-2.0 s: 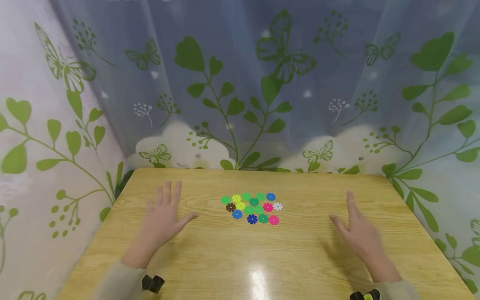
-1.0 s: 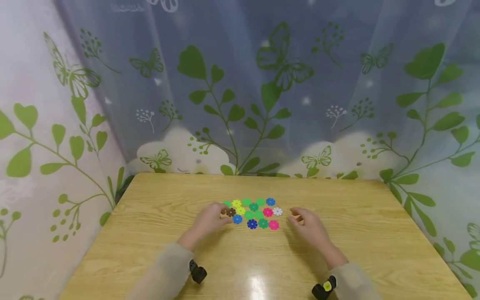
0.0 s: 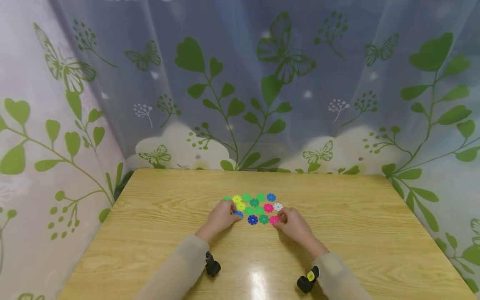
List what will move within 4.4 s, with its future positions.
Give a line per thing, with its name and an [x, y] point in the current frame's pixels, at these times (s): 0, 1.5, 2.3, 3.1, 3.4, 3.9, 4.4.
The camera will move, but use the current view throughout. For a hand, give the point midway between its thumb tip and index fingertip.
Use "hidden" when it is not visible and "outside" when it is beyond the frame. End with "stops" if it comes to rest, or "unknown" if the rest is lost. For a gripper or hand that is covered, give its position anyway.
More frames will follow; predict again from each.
light blue plastic snowflake disc: [239, 214] [240, 215] [249, 210] [256, 207] stops
pink plastic snowflake disc: [275, 220] [275, 219] [268, 214] [265, 208] stops
left hand: [239, 211] [241, 211] [248, 203] [253, 201] stops
right hand: [274, 217] [274, 215] [268, 207] stops

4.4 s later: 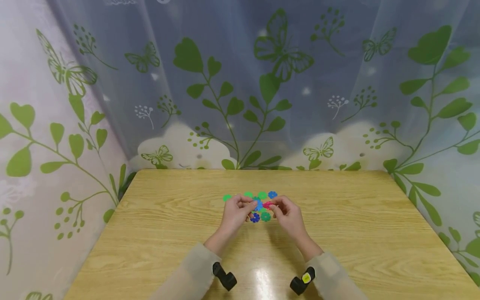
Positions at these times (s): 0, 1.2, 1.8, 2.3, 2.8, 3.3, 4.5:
right hand: [269, 202] [268, 201] [269, 202] [267, 200] [267, 206] [265, 211] [265, 214]

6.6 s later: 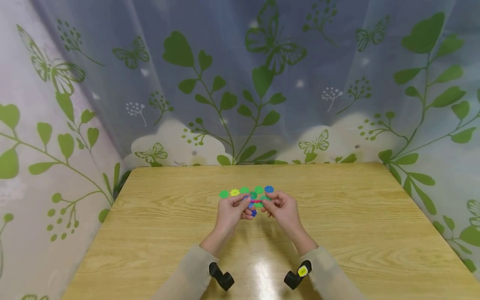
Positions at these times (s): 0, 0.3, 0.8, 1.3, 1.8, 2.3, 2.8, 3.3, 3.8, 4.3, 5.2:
light blue plastic snowflake disc: [251, 204] [251, 205] [248, 201] [245, 203] [242, 202] [234, 200] stops
dark green plastic snowflake disc: [263, 200] [263, 201] [264, 201] [263, 201] [261, 201] [254, 200] stops
navy plastic snowflake disc: [253, 213] [253, 213] [253, 213] [253, 213] [253, 213] [253, 213] [253, 213] [252, 211] [252, 212] [256, 208] [261, 199]
right hand: [262, 196] [262, 196] [263, 196] [261, 196] [260, 197] [260, 199] [253, 207] [250, 211] [251, 209] [257, 205] [263, 196]

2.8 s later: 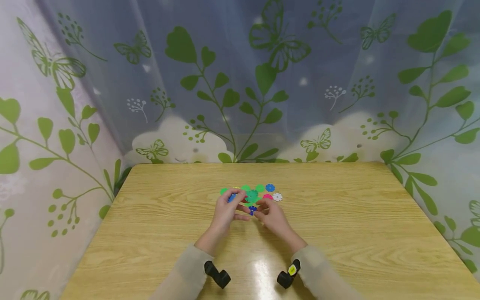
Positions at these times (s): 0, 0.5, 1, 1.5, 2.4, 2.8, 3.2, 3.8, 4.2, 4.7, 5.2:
light blue plastic snowflake disc: [232, 197] [231, 198] [231, 198] [232, 198] [233, 199] [234, 201] [238, 201] [241, 201] [240, 201] [238, 202] [233, 201]
navy plastic snowflake disc: [253, 210] [253, 210] [254, 211] [258, 207] [263, 198] [262, 199] [264, 199] [265, 197] [266, 198] [264, 200] [259, 198]
left hand: [245, 190] [245, 190] [245, 190] [245, 190] [247, 192] [249, 193] [252, 194] [254, 193] [255, 192] [254, 195] [250, 193]
right hand: [254, 205] [252, 209] [252, 208] [258, 203] [264, 194] [263, 196] [264, 196] [265, 195] [266, 195] [262, 198] [266, 196]

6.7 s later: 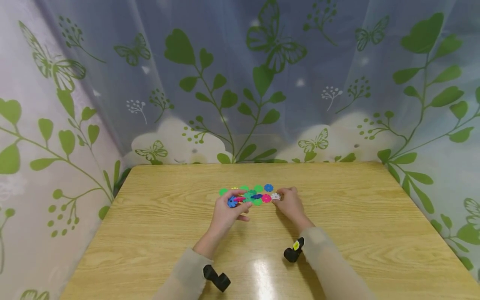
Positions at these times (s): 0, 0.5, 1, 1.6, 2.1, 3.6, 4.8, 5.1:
light blue plastic snowflake disc: [233, 202] [232, 202] [233, 202] [233, 202] [233, 203] [234, 203] [243, 231] [240, 238]
pink plastic snowflake disc: [240, 199] [239, 199] [240, 199] [240, 199] [240, 200] [241, 200] [244, 224] [245, 230]
dark green plastic snowflake disc: [250, 197] [250, 197] [250, 198] [250, 197] [250, 198] [250, 199] [255, 218] [251, 222]
navy plastic snowflake disc: [257, 197] [256, 196] [257, 198] [257, 196] [257, 198] [257, 200] [259, 210] [256, 215]
white plastic snowflake disc: [275, 197] [277, 198] [269, 200] [268, 195] [266, 196] [265, 199] [264, 204] [259, 208]
left hand: [249, 195] [248, 195] [249, 195] [249, 195] [249, 196] [250, 196] [256, 201] [258, 203]
right hand: [273, 195] [274, 195] [267, 195] [268, 191] [264, 191] [263, 193] [263, 195] [258, 199]

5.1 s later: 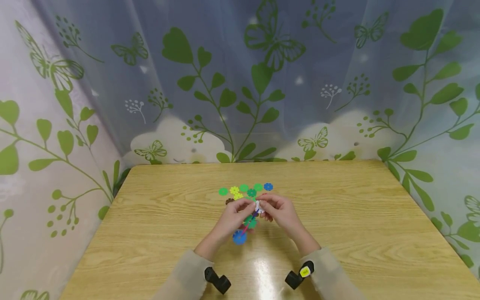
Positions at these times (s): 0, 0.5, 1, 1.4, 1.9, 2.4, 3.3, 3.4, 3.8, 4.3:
navy plastic snowflake disc: [255, 214] [253, 214] [249, 212] stops
white plastic snowflake disc: [259, 207] [258, 207] [254, 205] [251, 203] stops
left hand: [257, 202] [256, 200] [253, 198] [250, 196] stops
right hand: [258, 198] [258, 198] [272, 192] [270, 193] [265, 193] [265, 195] [266, 198] [265, 199] stops

